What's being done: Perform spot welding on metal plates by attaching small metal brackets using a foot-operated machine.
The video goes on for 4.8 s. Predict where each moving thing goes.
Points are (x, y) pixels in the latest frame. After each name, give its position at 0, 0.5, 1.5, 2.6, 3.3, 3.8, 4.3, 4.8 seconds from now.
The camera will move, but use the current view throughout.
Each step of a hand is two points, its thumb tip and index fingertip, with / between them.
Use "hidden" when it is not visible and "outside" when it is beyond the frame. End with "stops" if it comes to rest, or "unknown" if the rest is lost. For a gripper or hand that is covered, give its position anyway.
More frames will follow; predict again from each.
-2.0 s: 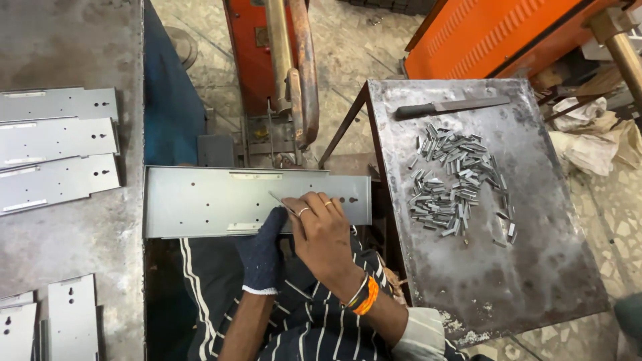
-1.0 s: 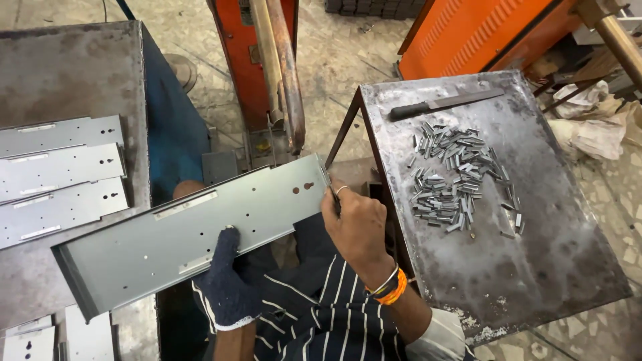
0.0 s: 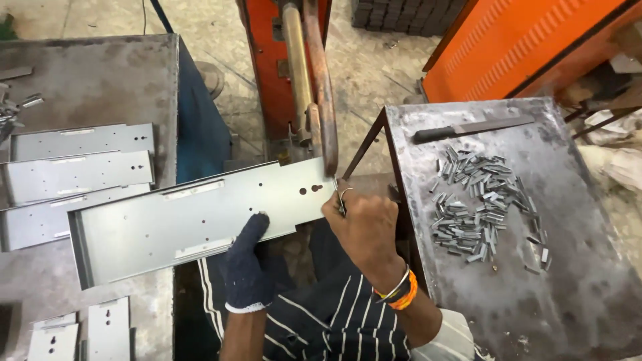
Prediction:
grey metal plate with holes: (206, 221) (168, 207) (61, 327) (158, 336) stops
grey metal plate with holes: (45, 223) (45, 223) (45, 223) (45, 223) (85, 232) (263, 224) (307, 212) (310, 209)
flat metal strip tool: (340, 199) (333, 185) (251, 240) (260, 229) (253, 235) (361, 197) (418, 177) (401, 182)
left hand: (264, 233)/(269, 216) (254, 196)/(271, 183) (199, 263)/(186, 251) (113, 213)/(124, 221) (126, 239)/(128, 229) (216, 254)/(200, 233) (257, 298)/(253, 282) (288, 235)/(290, 224)
right hand: (332, 196)/(342, 204) (325, 186)/(332, 165) (264, 252)/(274, 256) (273, 244)/(269, 235) (268, 244)/(265, 243) (363, 225)/(365, 215) (412, 182)/(423, 174) (383, 191)/(392, 186)

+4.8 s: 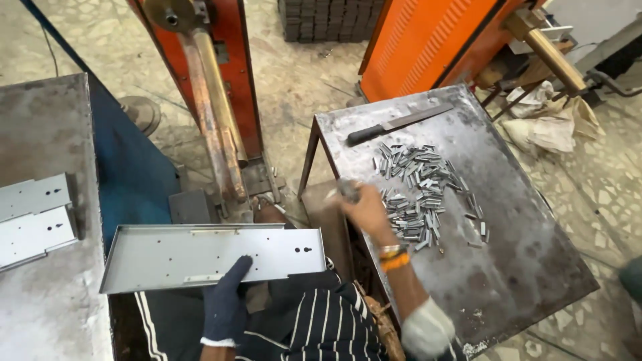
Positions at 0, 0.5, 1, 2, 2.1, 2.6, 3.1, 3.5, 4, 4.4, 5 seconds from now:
grey metal plate with holes: (213, 257) (200, 270) (202, 273) (191, 273) (190, 273) (181, 278) (172, 284) (160, 289) (144, 296) (114, 292) (110, 273)
flat metal strip tool: (346, 191) (255, 262) (253, 265) (228, 258) (227, 258) (233, 245) (222, 258) (241, 242) (274, 226) (274, 225) (252, 194)
left hand: (244, 268)/(245, 256) (252, 284)/(245, 262) (245, 277)/(240, 262) (234, 269)/(218, 253) (234, 269)/(219, 253) (229, 267)/(218, 255) (224, 265)/(211, 254) (212, 266)/(196, 256) (193, 275)/(188, 264) (196, 277)/(192, 259) (153, 257)/(158, 236)
right hand: (330, 203)/(339, 196) (254, 277)/(247, 255) (254, 277)/(249, 259) (237, 262)/(237, 254) (235, 262)/(236, 256) (239, 247)/(243, 243) (233, 266)/(226, 256) (244, 246)/(240, 236) (271, 230)/(275, 216) (266, 224)/(267, 205) (255, 212)/(259, 201)

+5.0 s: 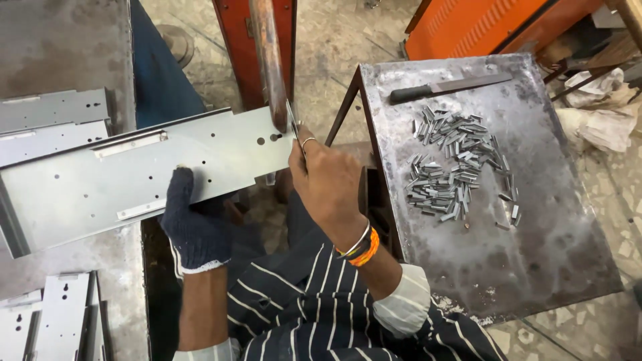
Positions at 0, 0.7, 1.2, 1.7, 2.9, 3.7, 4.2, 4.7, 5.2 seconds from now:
grey metal plate with holes: (145, 178) (141, 169) (131, 174) (136, 180) (135, 156) (47, 292) outside outside outside
flat metal strip tool: (294, 125) (295, 126) (296, 137) (299, 147) (298, 142) (197, 224) (191, 226) (124, 195) (127, 206)
left hand: (183, 175)/(189, 156) (212, 186)/(206, 167) (194, 178)/(194, 165) (213, 194)/(206, 180) (203, 173)/(203, 160) (122, 246)/(117, 239) (56, 303)/(65, 306) (75, 175)/(75, 172) (75, 160)/(84, 174)
right hand: (294, 144)/(299, 134) (295, 141)/(300, 125) (292, 145)/(298, 131) (293, 146)/(298, 134) (293, 146)/(297, 126) (207, 233)/(221, 233) (200, 235)/(212, 236) (133, 201)/(144, 201) (132, 210)/(139, 211)

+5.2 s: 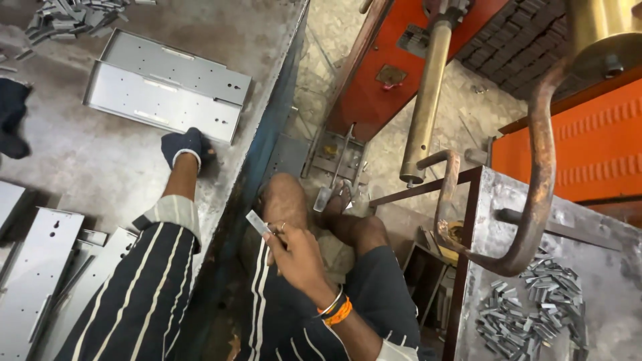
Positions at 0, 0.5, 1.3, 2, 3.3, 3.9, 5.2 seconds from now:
grey metal plate with holes: (162, 103) (166, 129) (173, 144) (349, 233) (376, 254) (375, 256) (336, 238)
grey metal plate with holes: hidden (198, 128) (263, 187) stops
flat metal strip tool: (260, 225) (260, 218) (297, 221) (461, 248) (435, 268) (436, 277) (478, 255)
left hand: (196, 133)/(196, 147) (187, 154)/(173, 167) (188, 181)/(189, 181) (376, 252)/(369, 235) (407, 273)/(396, 250) (403, 266)/(391, 246) (373, 253)/(373, 234)
right hand: (265, 233)/(265, 232) (267, 227)/(268, 225) (306, 235)/(304, 232) (456, 252)/(462, 247) (429, 270)/(435, 269) (438, 286)/(441, 275) (472, 260)/(475, 267)

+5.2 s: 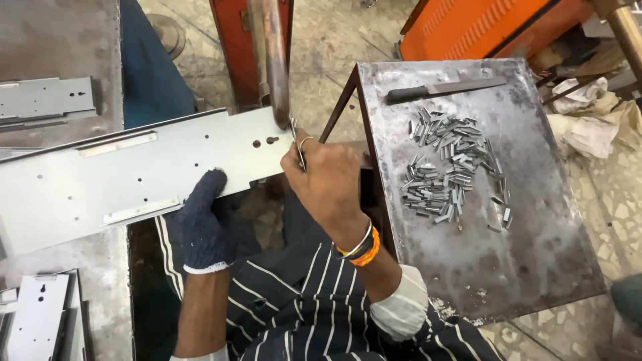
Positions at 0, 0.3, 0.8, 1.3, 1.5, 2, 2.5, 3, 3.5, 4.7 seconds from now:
grey metal plate with holes: (135, 180) (137, 186) (131, 153) (143, 150) (107, 168) (8, 350) outside outside outside hidden
grey metal plate with holes: (14, 153) (14, 153) (14, 153) (14, 153) (14, 153) (14, 153) (14, 153) (14, 153) outside (266, 171)
flat metal strip tool: (297, 142) (299, 158) (304, 136) (301, 137) (264, 166) (183, 233) (121, 217) (133, 191) (141, 180) (405, 166)
left hand: (221, 186)/(222, 170) (227, 203)/(224, 182) (215, 154)/(231, 144) (231, 172)/(227, 153) (201, 166)/(206, 152) (88, 292)/(75, 279) (81, 238)/(84, 236) (63, 179)/(79, 187) (83, 210)/(81, 203) (247, 211)/(249, 198)
right hand: (290, 148)/(303, 155) (289, 159)/(300, 166) (293, 138)/(307, 142) (295, 146)/(301, 126) (277, 154)/(287, 156) (193, 241)/(204, 241) (132, 223)/(136, 227) (139, 199)/(145, 203) (149, 191)/(152, 192) (406, 169)/(412, 166)

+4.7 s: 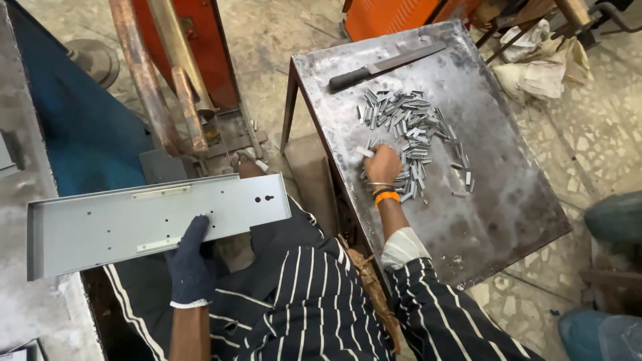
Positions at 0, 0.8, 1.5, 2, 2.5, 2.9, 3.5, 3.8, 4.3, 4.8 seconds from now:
grey metal plate with holes: (160, 223) (127, 248) (76, 275) (71, 279) (92, 268) (60, 289) (22, 304) outside outside outside
flat metal strip tool: (366, 152) (238, 207) (196, 216) (192, 219) (191, 221) (222, 195) (257, 183) (245, 179) (217, 175) (229, 181)
left hand: (206, 238)/(205, 223) (229, 221)/(221, 206) (206, 227)/(199, 211) (206, 228)/(192, 211) (212, 234)/(210, 218) (207, 235)/(201, 221) (199, 251)/(187, 234) (195, 252)/(178, 237) (133, 230)/(149, 206) (158, 228)/(159, 210)
right hand: (368, 155)/(374, 151) (227, 209)/(240, 202) (209, 218)/(215, 217) (204, 222)/(207, 220) (204, 228)/(199, 219) (233, 203)/(232, 194) (253, 187)/(256, 174) (244, 186)/(249, 173) (207, 174)/(213, 156) (215, 171)/(224, 161)

